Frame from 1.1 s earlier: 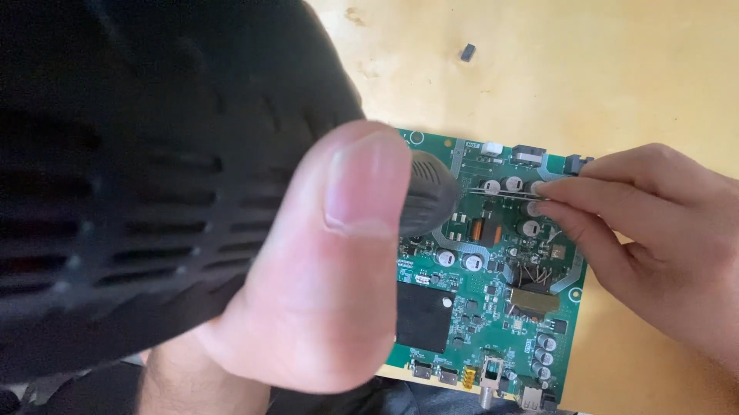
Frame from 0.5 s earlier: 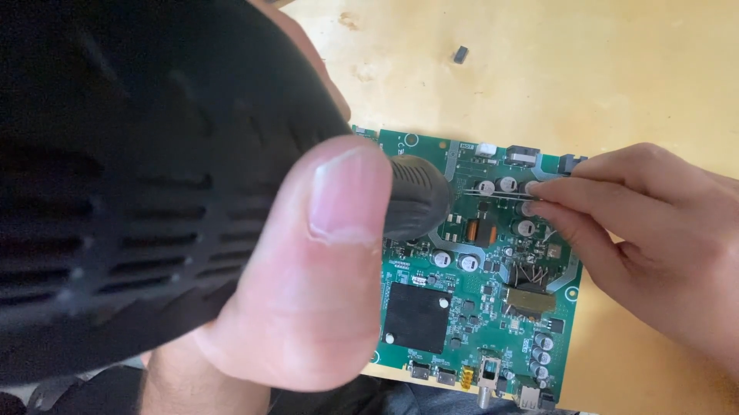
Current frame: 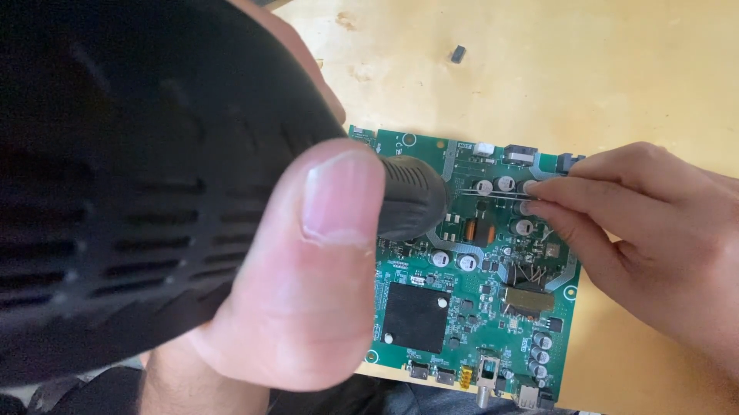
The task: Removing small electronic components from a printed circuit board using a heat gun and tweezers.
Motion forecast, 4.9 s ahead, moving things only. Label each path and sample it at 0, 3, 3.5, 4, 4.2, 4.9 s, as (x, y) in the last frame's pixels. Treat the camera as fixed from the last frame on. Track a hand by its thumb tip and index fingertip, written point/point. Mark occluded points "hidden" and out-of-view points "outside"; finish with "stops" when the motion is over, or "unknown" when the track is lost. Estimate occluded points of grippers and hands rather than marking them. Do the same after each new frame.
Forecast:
black heat gun: (162, 179) (147, 156) (124, 103) (21, 71) outside outside
metal tweezers: (508, 195) (490, 200) stops
left hand: (356, 139)/(335, 163) (330, 189)/(349, 180) (131, 179)/(73, 90) outside outside outside
right hand: (542, 209)/(543, 187) (523, 211)/(525, 198) (523, 217)/(525, 201) (525, 216)/(524, 206) (526, 216)/(526, 207) (530, 212)/(527, 207)

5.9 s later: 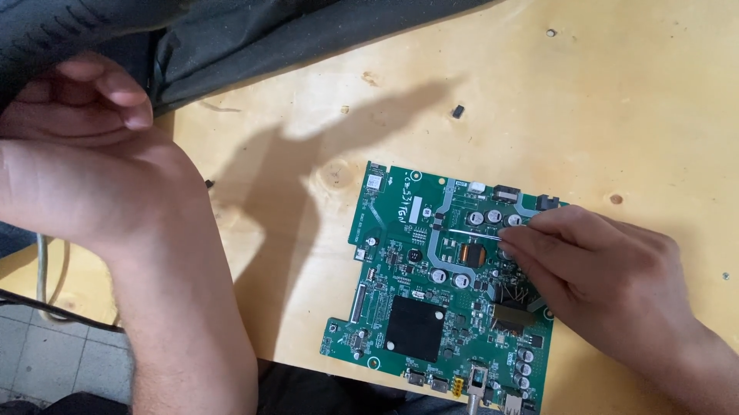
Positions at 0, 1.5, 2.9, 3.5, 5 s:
black heat gun: (52, 29) (128, 9) (251, 89) (251, 167) (224, 165)
metal tweezers: (485, 235) (522, 131) (619, 292) (616, 203) outside
green circuit board: (446, 287) (446, 287) (446, 287) (446, 287) (422, 293)
small black chip: (458, 111) (478, 118) (547, 270) (560, 187) outside
left hand: (6, 126)/(61, 122) (66, 97)/(103, 94) (141, 105)/(155, 121) (123, 166)/(168, 127) (64, 179)/(145, 151)
right hand: (511, 246)/(511, 241) (527, 141)/(534, 126) (632, 297)/(643, 290) (641, 221)/(635, 212) outside/(522, 408)

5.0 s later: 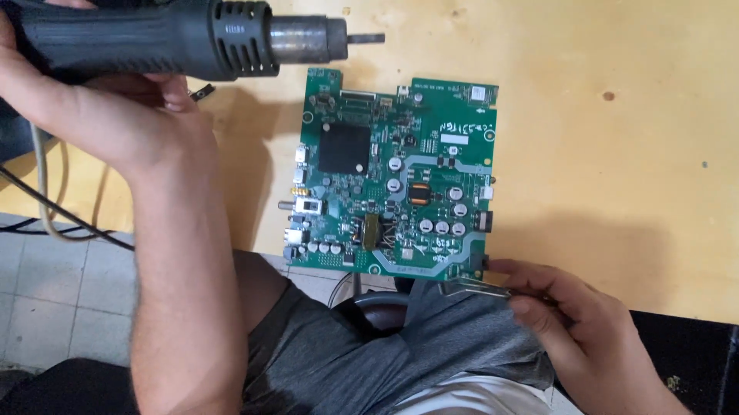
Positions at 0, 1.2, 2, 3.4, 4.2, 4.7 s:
black heat gun: (173, 41) (266, 261) (278, 252) (282, 256) (293, 255) (299, 252)
metal tweezers: (494, 290) (503, 275) stops
green circuit board: (396, 176) (405, 159) stops
small black chip: (446, 288) (451, 271) stops
left hand: outside/(83, 26) (151, 256)/(185, 220) (185, 238)/(201, 216) (181, 247)/(206, 220) (200, 247)/(226, 224) (216, 235)/(236, 220)
right hand: (517, 305)/(496, 269) (521, 277)/(524, 271) (520, 279)/(522, 270) (518, 285)/(522, 273) stops

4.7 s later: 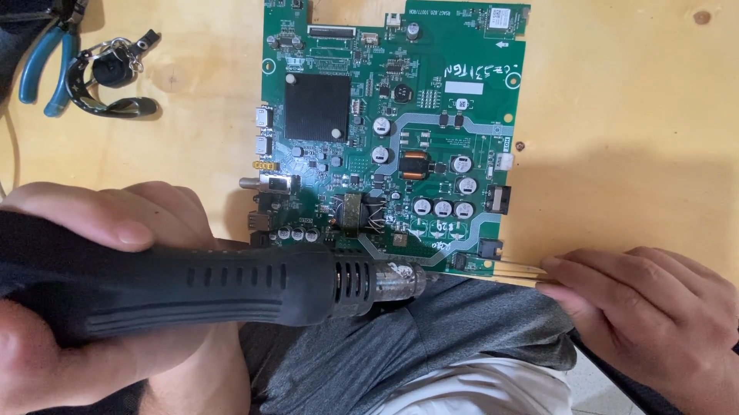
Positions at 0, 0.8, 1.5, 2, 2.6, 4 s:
left hand: (15, 312)/(127, 243) (25, 305)/(133, 242) (21, 292)/(142, 235) (20, 284)/(148, 233) (21, 293)/(145, 248) (21, 295)/(142, 244)

